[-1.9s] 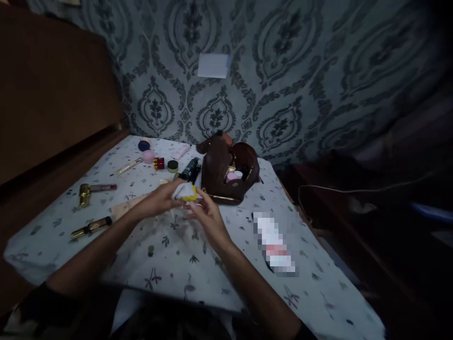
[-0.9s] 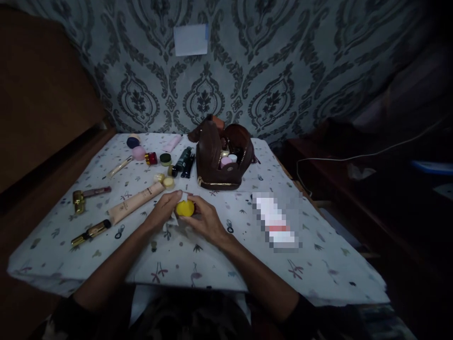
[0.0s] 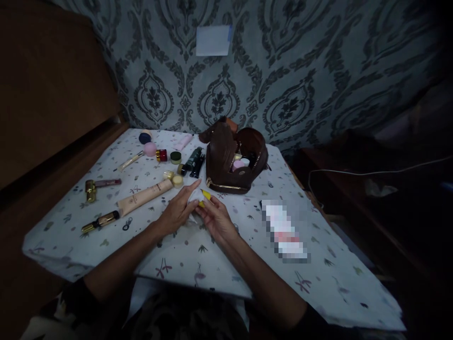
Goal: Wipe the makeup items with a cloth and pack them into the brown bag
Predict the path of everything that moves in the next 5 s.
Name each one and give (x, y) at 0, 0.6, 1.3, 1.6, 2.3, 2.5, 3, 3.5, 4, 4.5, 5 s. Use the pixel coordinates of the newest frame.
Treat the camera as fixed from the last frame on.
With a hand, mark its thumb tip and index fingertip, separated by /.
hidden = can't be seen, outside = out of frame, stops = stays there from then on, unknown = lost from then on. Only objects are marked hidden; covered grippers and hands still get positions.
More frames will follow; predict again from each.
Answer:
white cloth: (195, 199) (192, 198) (195, 199) (194, 196) (197, 192) (196, 192) (182, 210) (182, 212) (185, 216) hidden hidden
jar with bright yellow lid: (203, 199) (194, 210) (193, 210) (191, 206) (196, 203) (195, 202) (195, 198) (192, 198) (196, 201) (200, 203) (229, 195)
left hand: (198, 200)/(201, 180) (192, 196)/(198, 182) (192, 195)/(200, 184) (188, 189)/(200, 185) (206, 214)/(202, 186) (202, 211)/(200, 189) (199, 207)/(196, 197) (191, 191)/(199, 194) (195, 197)/(202, 195) (200, 204)/(200, 200) (221, 151)/(234, 147)
right hand: (202, 198)/(203, 195) (195, 205)/(194, 205) (193, 208)/(193, 199) (195, 206)/(194, 193) (202, 199)/(202, 194) (205, 196)/(202, 196) (202, 199)/(205, 192) (194, 208)/(197, 193) (190, 211)/(196, 196) (194, 211)/(196, 191) (221, 199)/(224, 183)

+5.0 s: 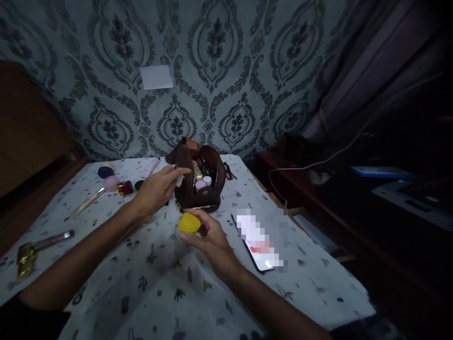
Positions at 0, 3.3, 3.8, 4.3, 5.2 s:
right hand: (179, 233)/(184, 211) (194, 182)/(193, 180) (194, 181)/(190, 180) (201, 178)/(199, 175) (200, 185)/(199, 188)

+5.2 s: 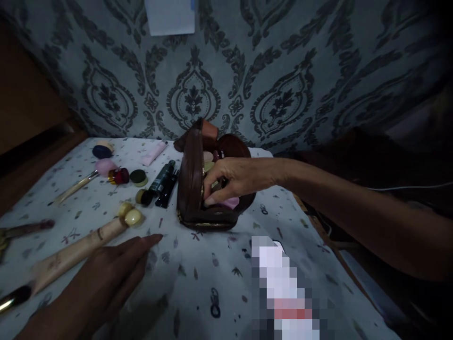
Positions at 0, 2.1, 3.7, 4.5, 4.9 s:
white cloth: hidden hidden hidden (120, 295) (98, 292)
mauve lip gloss tube: (30, 229) (30, 229) hidden (128, 285) (114, 277)
cream-handled makeup brush: (76, 187) (120, 205) (106, 204) stops
left hand: (143, 258)/(163, 238) (96, 231)/(98, 213) unknown
right hand: (209, 203)/(208, 207) (103, 307)/(115, 268) outside/(87, 290) (104, 311)/(118, 309) (97, 321)/(108, 300)

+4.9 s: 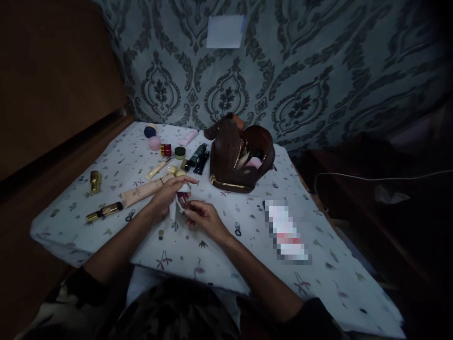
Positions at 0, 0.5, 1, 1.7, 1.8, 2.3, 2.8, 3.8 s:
white cloth: (177, 203) (180, 208) (192, 206) (185, 197) (187, 197) (212, 173) (235, 151) (233, 153)
mauve lip gloss tube: (183, 199) (187, 196) (205, 189) (197, 192) (208, 190) (284, 137) (270, 139) hidden
left hand: (189, 184)/(195, 183) (188, 178)/(196, 183) (204, 196)/(206, 189) (191, 182)/(195, 189) (193, 180)/(197, 187) (236, 153)/(246, 150) (230, 151)/(243, 148) (226, 150)/(245, 143)
right hand: (184, 211)/(181, 210) (187, 204)/(187, 201) (200, 196)/(204, 191) (203, 194)/(209, 193) (209, 193)/(214, 190) (282, 138)/(283, 132) (263, 140)/(264, 138) (259, 140)/(264, 152)

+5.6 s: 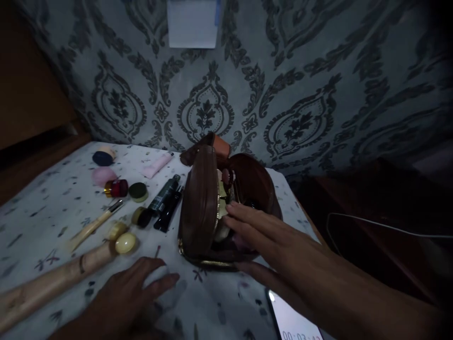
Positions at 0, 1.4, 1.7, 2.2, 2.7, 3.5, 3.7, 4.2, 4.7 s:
small pale yellow jar: (118, 230) (118, 230) (118, 230) (118, 230) (118, 230) (118, 230) (110, 219) (117, 266) hidden
right hand: (236, 263)/(218, 220) (134, 312)/(139, 286) (147, 305)/(147, 287) (137, 320)/(133, 309) (139, 317)/(134, 310) (138, 315)/(134, 311) (139, 313)/(133, 311) (126, 330)/(139, 280) (128, 339)/(128, 316)

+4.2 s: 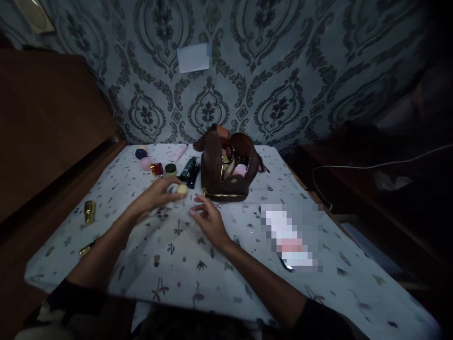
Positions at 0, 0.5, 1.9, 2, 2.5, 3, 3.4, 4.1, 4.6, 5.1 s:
small pale yellow jar: (181, 190) hidden (194, 201) (196, 199) (195, 200) (193, 201) (189, 207) hidden hidden hidden
left hand: (184, 195)/(183, 187) (201, 209)/(203, 199) (185, 205)/(187, 196) (183, 201)/(187, 194) (186, 200)/(185, 209) (191, 206)/(193, 200) (184, 198)/(182, 208) (190, 206)/(187, 209) (195, 215)/(196, 206) (187, 205)/(191, 206)
right hand: (192, 211)/(192, 197) (193, 217)/(190, 211) (193, 207)/(198, 197) (194, 206)/(200, 196) (190, 222)/(186, 206) (193, 207)/(196, 199) (191, 207)/(190, 204) (193, 204)/(190, 206) (193, 207)/(191, 200) (195, 204)/(198, 203)

